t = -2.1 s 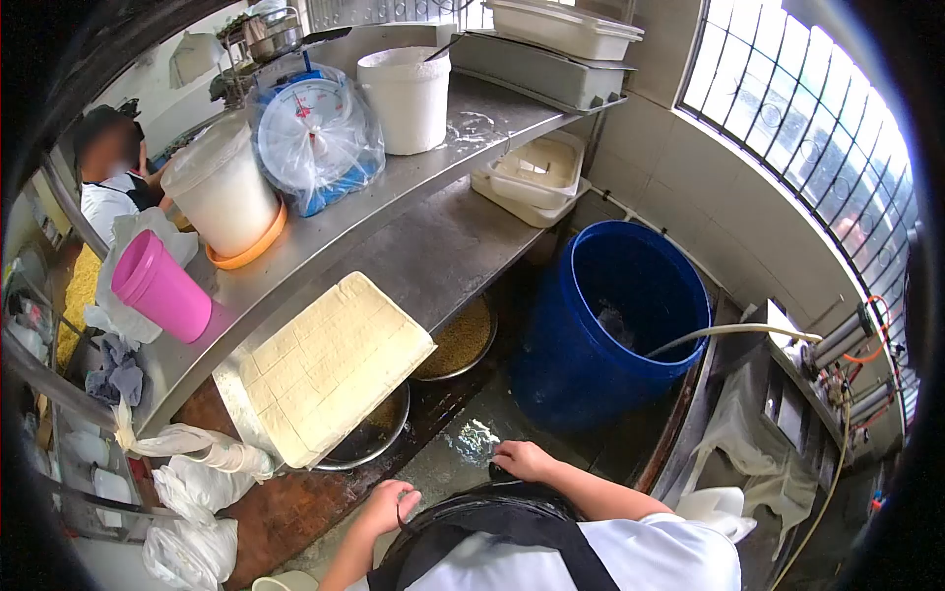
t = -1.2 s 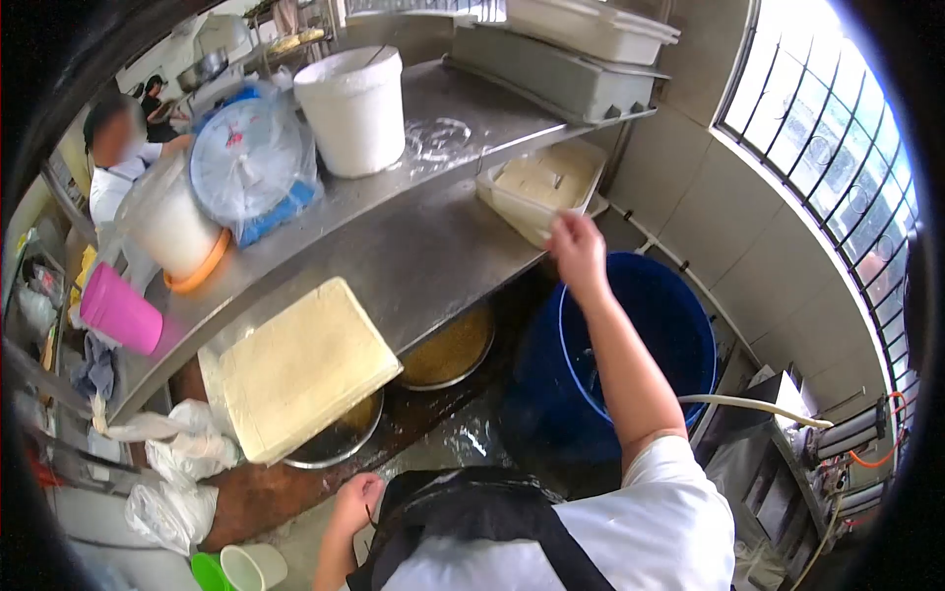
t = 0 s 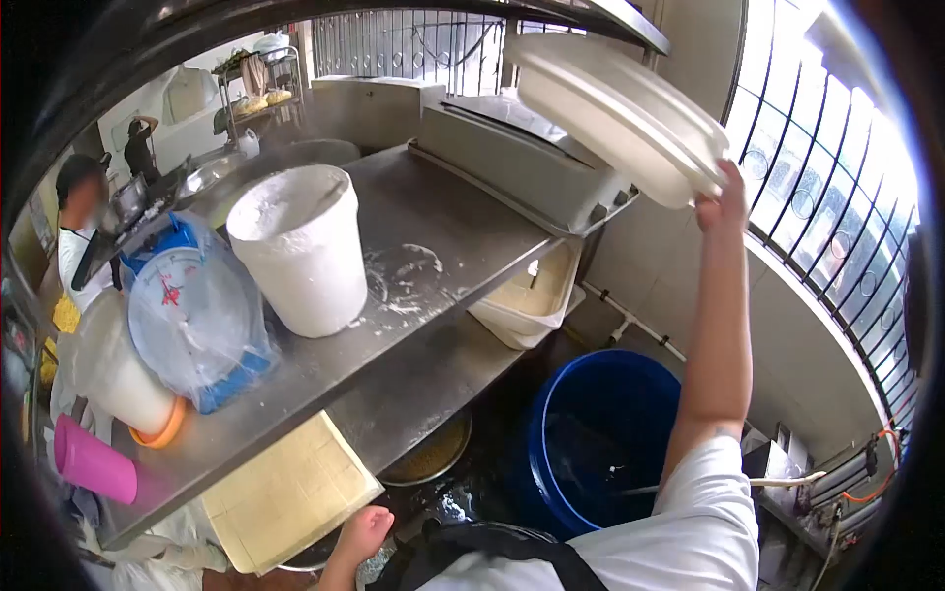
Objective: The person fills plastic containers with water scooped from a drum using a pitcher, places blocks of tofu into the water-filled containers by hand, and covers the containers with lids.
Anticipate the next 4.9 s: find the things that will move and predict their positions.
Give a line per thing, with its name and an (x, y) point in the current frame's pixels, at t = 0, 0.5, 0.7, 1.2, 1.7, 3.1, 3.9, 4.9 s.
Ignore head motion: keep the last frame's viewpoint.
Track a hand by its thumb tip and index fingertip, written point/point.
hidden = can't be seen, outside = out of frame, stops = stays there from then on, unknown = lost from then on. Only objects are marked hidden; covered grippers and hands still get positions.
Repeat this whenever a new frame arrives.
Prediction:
white rectangular plastic container: (613, 130) (676, 357) (587, 400) (422, 400) (415, 393) (410, 395) (379, 400) (390, 403)
white rectangular plastic container: (623, 106) (682, 346) (594, 392) (495, 384) (486, 381) (580, 273) stops
left hand: (392, 514)/(387, 511) (435, 477)/(431, 479) (469, 440)/(457, 439) (509, 434)/(505, 428) (484, 445)/(487, 437) (437, 465)/(425, 461) (415, 482)/(404, 480) (410, 482)/(406, 477)
right hand: (719, 156)/(716, 156) (786, 422)/(777, 408) (708, 430)/(700, 408) (480, 478)/(505, 434) (477, 459)/(515, 405) (590, 353)/(584, 352) (684, 490)/(684, 486) outside

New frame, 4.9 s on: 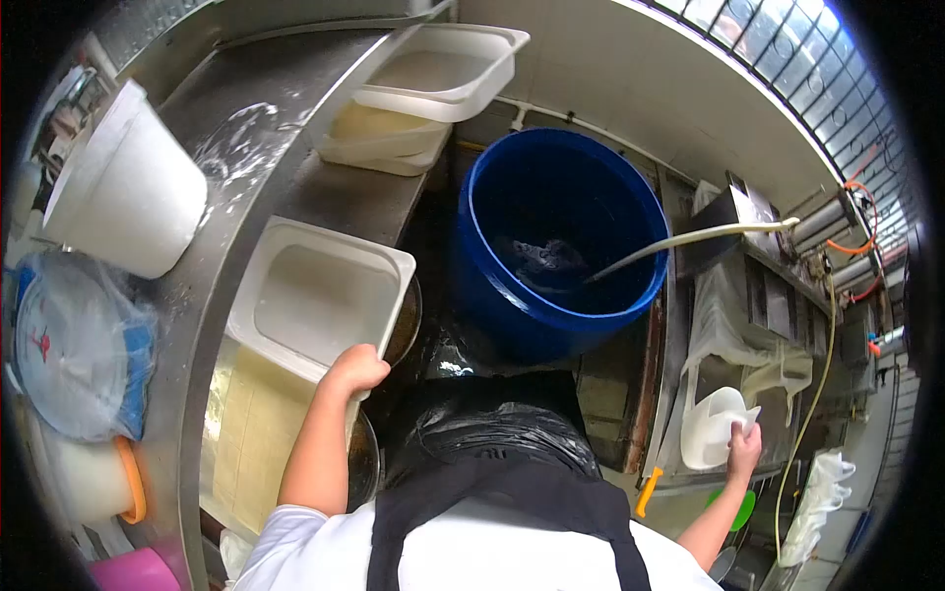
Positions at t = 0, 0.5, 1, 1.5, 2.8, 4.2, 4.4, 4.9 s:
white rectangular plastic container: (320, 298) (327, 297) (329, 300) (331, 300) (324, 313) (331, 319) stops
white plastic pitcher: (716, 428) (647, 226) (538, 262) (514, 254) (354, 293) (539, 270) (512, 242) (522, 251)
left hand: (379, 365)/(374, 363) (378, 364)/(377, 362) (399, 347)/(376, 347) (386, 345)/(380, 351) (409, 344)/(395, 338) (384, 534)/(378, 541) (370, 538)/(370, 544) (322, 565)/(325, 570)
right hand: (739, 415)/(740, 422) (695, 216)/(699, 220) (520, 277)/(521, 260) (502, 262)/(504, 251) (359, 285)/(342, 263) (497, 257)/(496, 251) (506, 243)/(504, 240) (526, 167)/(530, 160)

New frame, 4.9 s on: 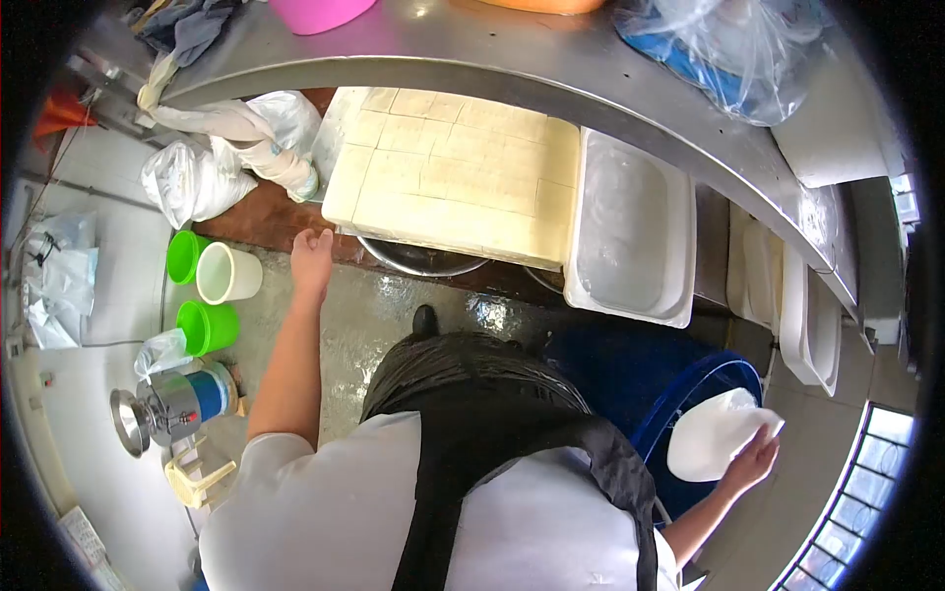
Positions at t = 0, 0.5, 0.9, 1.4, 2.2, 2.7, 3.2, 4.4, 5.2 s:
white plastic pitcher: (716, 434) (687, 387) (675, 356) (772, 398) (688, 383) stops
metal tray of cut tofu: (450, 177) (450, 177) (450, 177) (454, 188) (446, 181) (429, 191) (435, 186) stops
tofu block: (341, 205) (341, 205) (341, 205) (341, 205) (341, 205) (341, 205) (323, 207) (389, 205) (565, 274)
tofu block: (374, 214) (374, 214) (374, 214) (374, 214) (374, 214) (374, 214) (374, 214) (374, 214) (349, 216)
left hand: (326, 228)/(315, 230) (332, 192)/(329, 193) (338, 195)/(341, 197) (336, 195)/(342, 197) (317, 205)/(346, 215) (301, 202)/(325, 216) (327, 192)/(320, 197) (377, 190)/(389, 169) (364, 195)/(354, 201)
right hand: (765, 425)/(764, 424) (741, 323)/(760, 310) (683, 298)/(698, 275) (749, 334)/(761, 329) (553, 284)/(573, 258) (525, 294)/(553, 266) (524, 293)/(551, 264) (436, 221)/(456, 180) (561, 268)/(574, 257)

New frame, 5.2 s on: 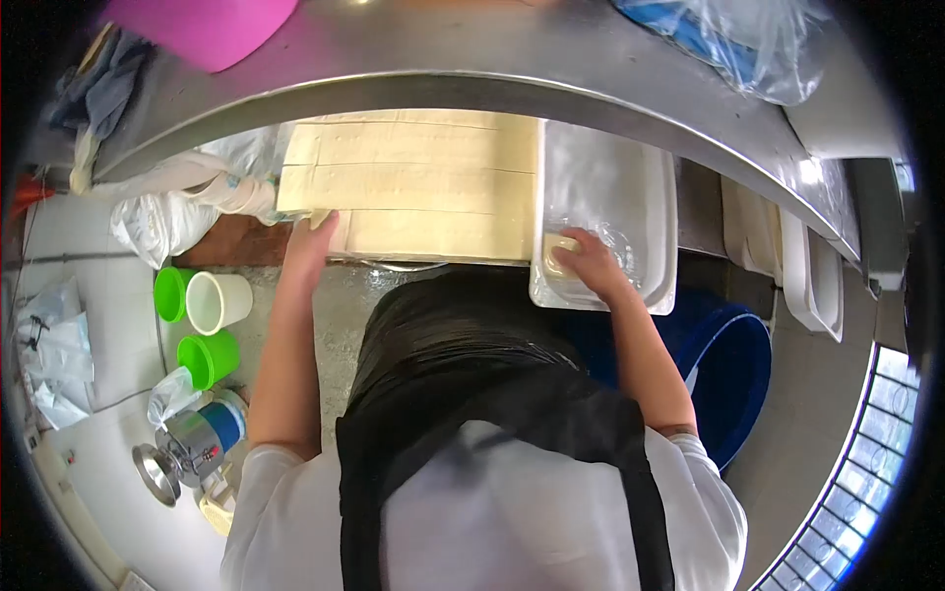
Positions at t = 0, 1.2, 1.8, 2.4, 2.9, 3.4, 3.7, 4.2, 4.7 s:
tofu block: (325, 230) (440, 217) (587, 192) (560, 201) stops
tofu block: (369, 233) (369, 233) (369, 233) (369, 233) (369, 233) (371, 237) (376, 237) (371, 239) (348, 261)
left hand: (336, 208)/(327, 214) (443, 202)/(444, 177) (598, 163)/(569, 165) (327, 239)/(330, 241) (341, 244)/(335, 243) (380, 209)/(369, 217) (385, 215)/(377, 214) (373, 214)/(372, 217) (345, 248)/(345, 237)
right hand: (557, 250)/(568, 234) (513, 171)/(478, 175) (598, 173)/(588, 161) (565, 182)/(571, 183) (559, 219)/(572, 182) (557, 197)/(580, 184) (558, 191)/(565, 193) (562, 188)/(585, 179) (543, 176)/(557, 152)

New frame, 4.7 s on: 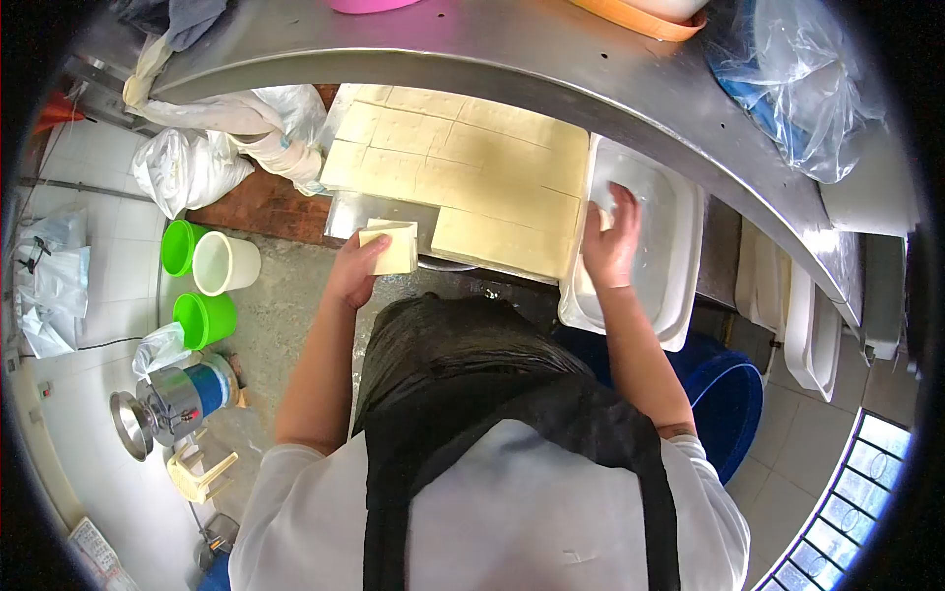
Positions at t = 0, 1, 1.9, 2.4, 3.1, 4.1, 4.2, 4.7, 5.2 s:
tofu block: (390, 247) (628, 197) (604, 197) (604, 198) (612, 194) stops
tofu block: (458, 233) hidden (466, 229) (469, 236) (536, 220) (632, 213) (633, 216) (646, 211) (646, 211)
left hand: (386, 234)/(385, 223) (636, 163)/(631, 163) (484, 216)/(462, 217) (485, 226)/(471, 209) (537, 213)/(534, 181) (521, 245)/(488, 229) (538, 243)/(513, 233) (534, 240)/(520, 229) (519, 227)/(522, 218)
right hand: (594, 202)/(610, 183) (648, 182)/(641, 168) (601, 190)/(624, 181) (601, 190)/(615, 183) (559, 239)/(578, 189) (640, 211)/(641, 207) (641, 217)/(648, 211) (549, 288)/(552, 261) (563, 255)/(582, 225)

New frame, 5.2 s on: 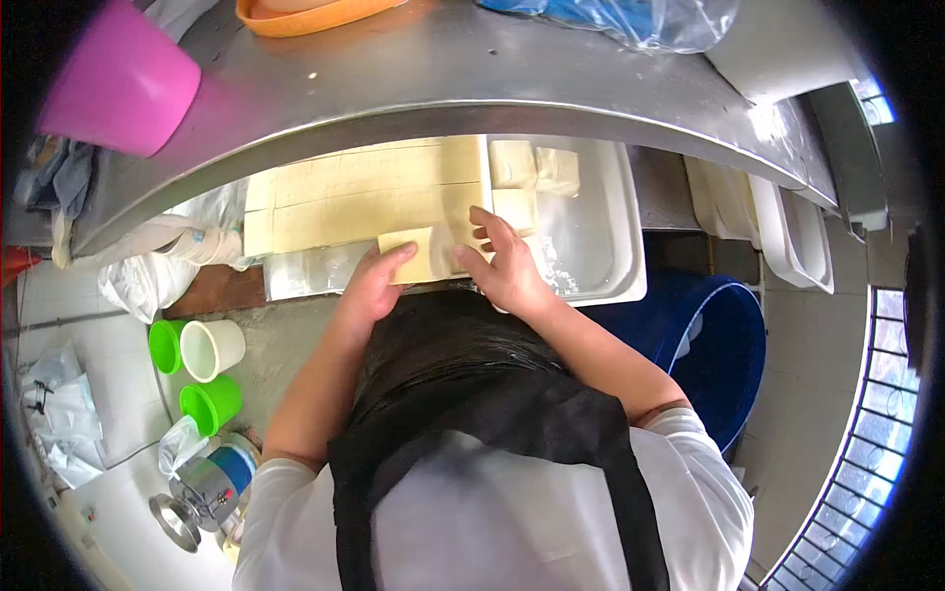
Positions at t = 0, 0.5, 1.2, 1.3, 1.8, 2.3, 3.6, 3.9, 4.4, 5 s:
metal tray of cut tofu: (366, 210) (366, 210) (366, 210) (360, 206) (357, 216) (360, 220) (376, 227) stops
tofu block: (413, 256) (580, 227) (563, 206) stops
tofu block: (467, 245) (467, 245) (467, 245) (467, 245) (467, 245) (468, 268) (601, 253) (610, 268) (601, 249) (575, 246)
left hand: (411, 238)/(419, 226) (406, 274)/(413, 276) (342, 275)/(352, 276) (343, 275)/(352, 277) (349, 288)/(359, 291) (376, 306)/(386, 320) (320, 308)/(333, 319) (317, 301)/(330, 306) (314, 304)/(328, 313) (238, 258)/(237, 262)
right hand: (464, 249)/(473, 211) (589, 212)/(585, 204) (518, 224)/(527, 210) (462, 274)/(468, 255) (456, 295)/(468, 289) (472, 274)/(501, 257) (621, 235)/(604, 217) (638, 270)/(606, 209) (607, 234)/(610, 222) (576, 243)/(592, 223)

